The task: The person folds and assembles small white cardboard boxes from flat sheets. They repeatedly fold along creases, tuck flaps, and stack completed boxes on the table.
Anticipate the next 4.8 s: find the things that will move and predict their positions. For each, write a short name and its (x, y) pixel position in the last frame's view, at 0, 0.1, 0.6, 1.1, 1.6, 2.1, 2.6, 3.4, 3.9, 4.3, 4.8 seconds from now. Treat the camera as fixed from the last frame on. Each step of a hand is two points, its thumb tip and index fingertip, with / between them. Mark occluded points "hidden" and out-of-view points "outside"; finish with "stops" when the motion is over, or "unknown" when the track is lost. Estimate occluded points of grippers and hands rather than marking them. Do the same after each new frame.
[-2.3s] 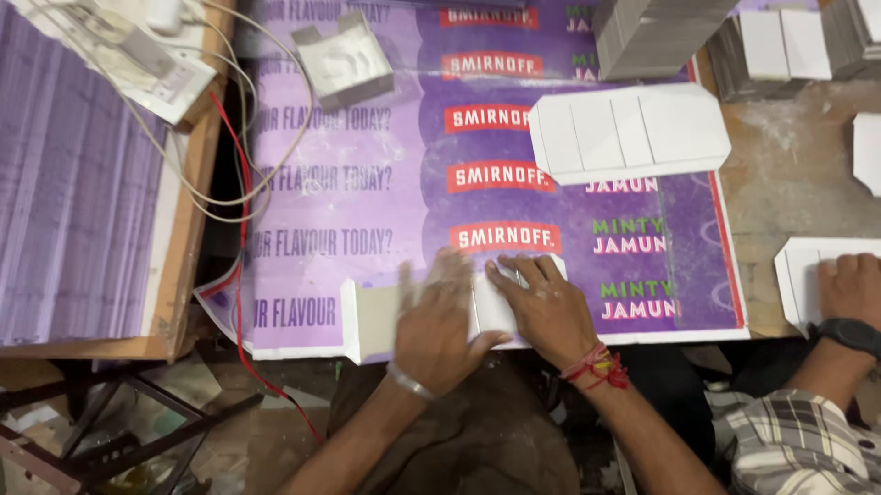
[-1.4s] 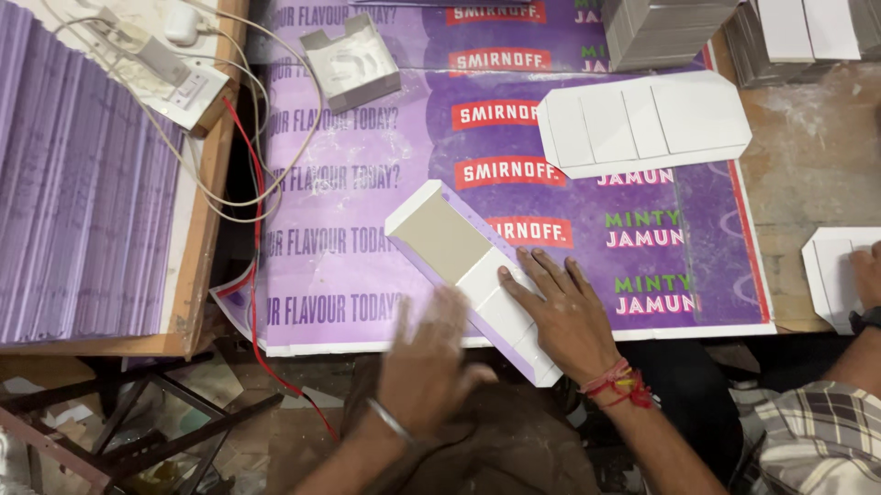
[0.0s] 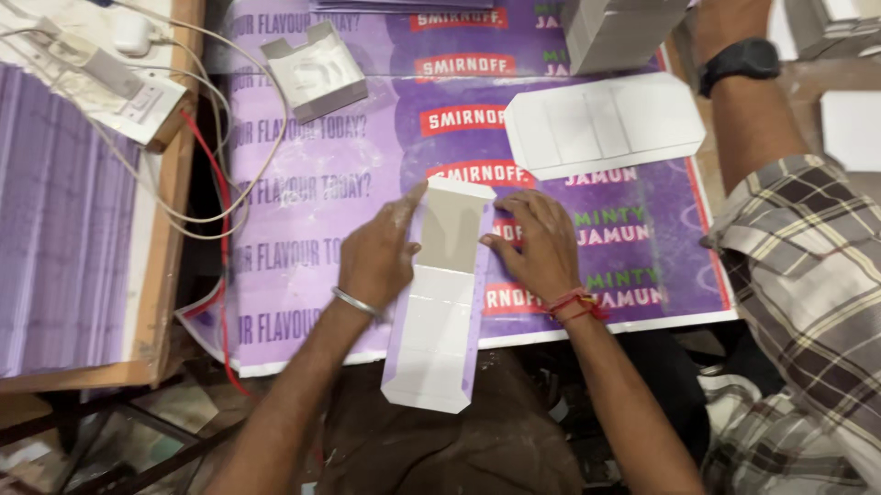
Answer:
purple-edged box sheet with grey panel: (442, 293) (443, 294) (441, 296) (440, 298) (443, 293) (440, 300) (444, 305) (424, 327) (422, 337) (426, 350) (447, 352)
left hand: (416, 252)/(420, 187) (418, 249)/(428, 170) (418, 256)/(429, 162) (416, 252)/(441, 161) (420, 252)/(437, 160) (418, 256)/(436, 158) (432, 245)/(388, 180) (395, 273)/(385, 231) (399, 277)/(383, 257) (464, 307)/(401, 240) (400, 354)/(377, 347)
right hand: (486, 243)/(501, 211) (483, 243)/(500, 205) (475, 247)/(492, 208) (478, 245)/(492, 207) (481, 245)/(494, 202) (480, 251)/(492, 210) (475, 247)/(483, 213) (447, 253)/(451, 223) (460, 257)/(441, 236) (459, 264)/(446, 243) (467, 264)/(453, 247)

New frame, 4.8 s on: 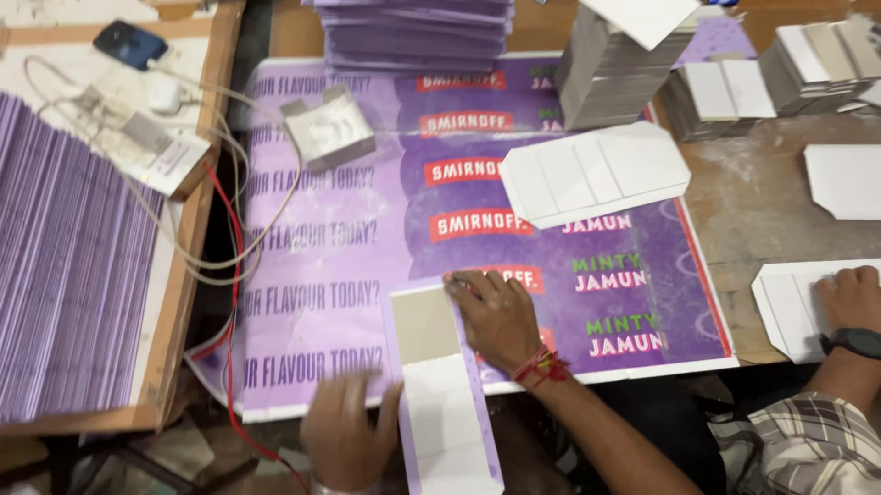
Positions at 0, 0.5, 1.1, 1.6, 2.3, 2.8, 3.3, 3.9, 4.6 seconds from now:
purple-edged box sheet with grey panel: (440, 388) (452, 371) (430, 342) (426, 346) (417, 351) (414, 351) (423, 348) (411, 366) (402, 383)
left hand: (393, 388)/(370, 381) (399, 423)/(396, 375) (474, 354)/(467, 284) (393, 302)/(365, 262) (386, 290)/(345, 229) (389, 289)/(345, 223) (387, 283)/(387, 224) (392, 298)/(378, 262) (378, 317)/(364, 299)
right hand: (462, 298)/(448, 281) (519, 298)/(513, 285) (810, 273)/(799, 265) (464, 310)/(484, 273) (449, 283)/(458, 267) (444, 283)/(451, 257) (452, 280)/(457, 253) (439, 301)/(441, 228) (446, 305)/(416, 281)

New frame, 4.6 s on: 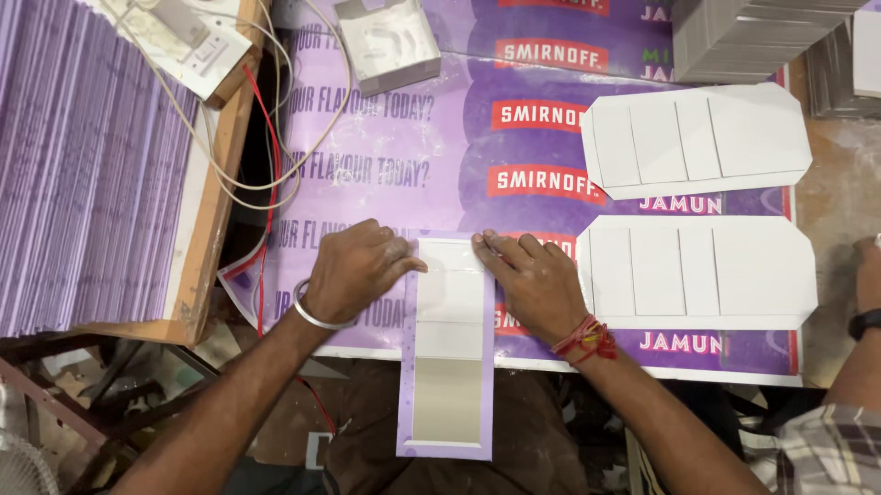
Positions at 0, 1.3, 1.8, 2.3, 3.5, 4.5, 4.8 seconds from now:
purple-edged box sheet with grey panel: (447, 341) (517, 311) outside hidden hidden hidden hidden
purple-edged box sheet with white panels: (695, 272) (695, 272) (695, 272) (695, 272) (703, 264) (473, 310) (463, 311)
left hand: (429, 266)/(415, 244) (465, 351)/(445, 291) (486, 269)/(467, 233) (492, 273)/(474, 226) (423, 229)/(415, 222) (418, 281)/(419, 252) (417, 287)/(416, 257)
right hand: (505, 265)/(477, 234) (553, 316)/(551, 281) outside outside (574, 298)/(677, 245) (508, 308)/(505, 253) (504, 299)/(503, 268)

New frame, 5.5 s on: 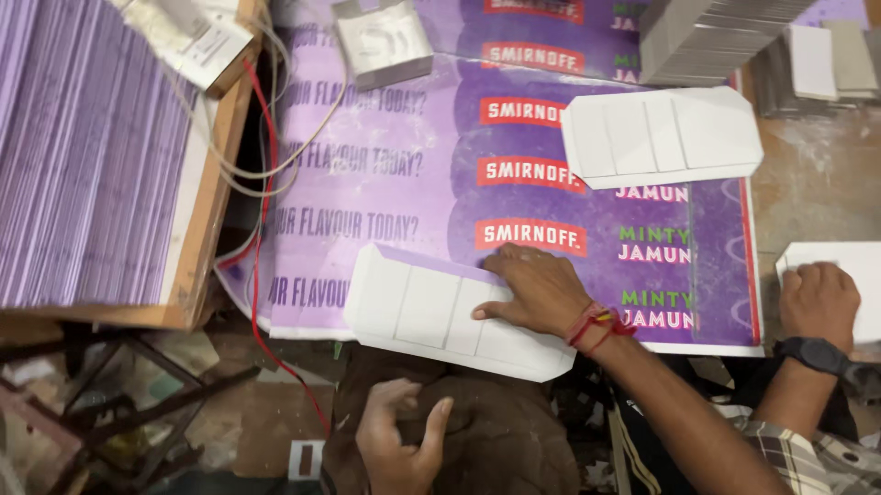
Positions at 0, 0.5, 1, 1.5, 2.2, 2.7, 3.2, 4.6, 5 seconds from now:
purple-edged box sheet with white panels: (458, 311) (478, 321) (465, 290) (456, 301) (455, 305) (459, 297) (464, 313) (482, 350) (490, 359)
left hand: (443, 387)/(405, 364) (432, 316)/(435, 273) (434, 309)/(400, 255) (424, 335)/(379, 285) (411, 237)/(412, 150) (406, 231)/(411, 146) (431, 237)/(400, 155) (456, 279)/(436, 252) (435, 338)/(396, 301)
right hand: (478, 310)/(488, 265) (555, 275)/(572, 199) (522, 271)/(498, 247) (506, 300)/(523, 282) (482, 225)/(492, 204) (481, 225)/(488, 201) (482, 229)/(497, 195) (485, 272)/(488, 257) (496, 262)/(493, 239)

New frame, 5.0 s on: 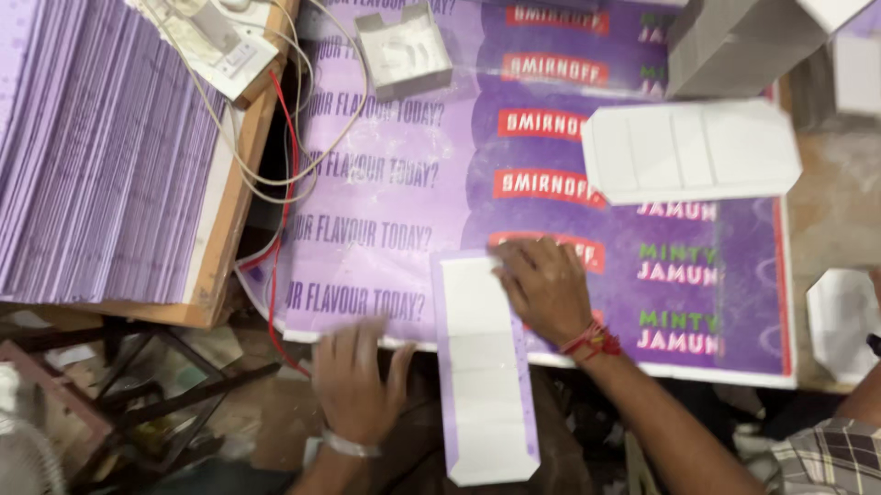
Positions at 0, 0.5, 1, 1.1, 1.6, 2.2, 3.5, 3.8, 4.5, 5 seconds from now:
purple-edged box sheet with white panels: (485, 364) (521, 309) (485, 312) (486, 307) (486, 306) (489, 296) (466, 296) (461, 300) (486, 309) (505, 334)
left hand: (430, 339)/(393, 301) (438, 300)/(478, 259) (455, 279)/(434, 220) (453, 260)/(441, 201) (449, 226)/(442, 173) (454, 218)/(478, 163) (458, 215)/(454, 193) (464, 216)/(453, 201) (462, 333)/(424, 278) (484, 329)/(440, 264)
right hand: (496, 266)/(495, 243) (591, 321)/(610, 303) (556, 301)/(564, 292) (529, 270)/(542, 243) (513, 268)/(534, 217) (516, 261)/(542, 203) (506, 251)/(517, 201) (506, 249)/(508, 214) (520, 235)/(516, 228) (530, 281)/(549, 242)

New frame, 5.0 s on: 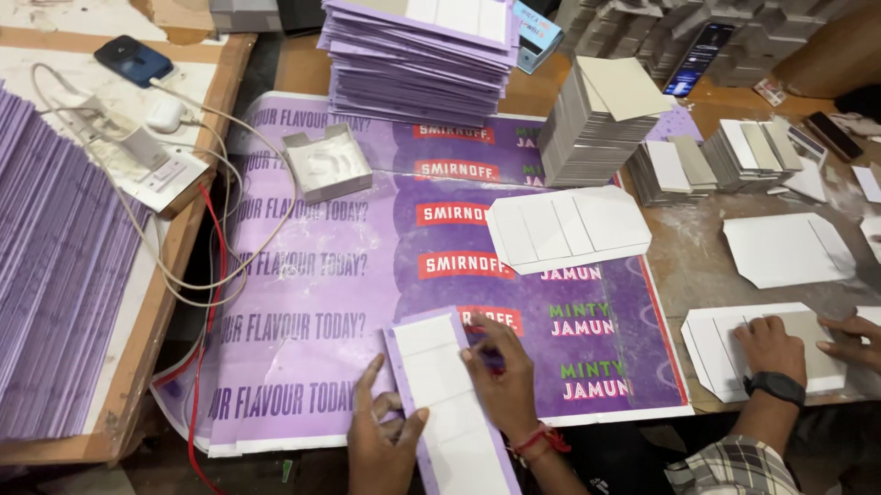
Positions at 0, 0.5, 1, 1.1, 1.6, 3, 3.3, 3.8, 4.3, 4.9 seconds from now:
purple-edged box sheet with white panels: (447, 410) (443, 393) (477, 342) (498, 274) outside (433, 2) stops
flat white creased box sheet: (569, 228) (569, 228) (569, 228) (569, 228) (569, 228) (569, 228) (569, 228) (582, 226) (581, 229) (594, 226)
left hand: (427, 409)/(379, 352) (422, 389)/(382, 334) (411, 319)/(410, 300) (415, 300)/(411, 287) (434, 318)/(421, 296) stops
right hand: (463, 354)/(474, 316) (467, 367)/(480, 326) (514, 314)/(507, 330) (536, 260)/(529, 271) outside (516, 281)/(557, 231) (500, 277)/(542, 211) (507, 271)/(536, 215) (513, 261)/(526, 211) (553, 238)/(595, 194)

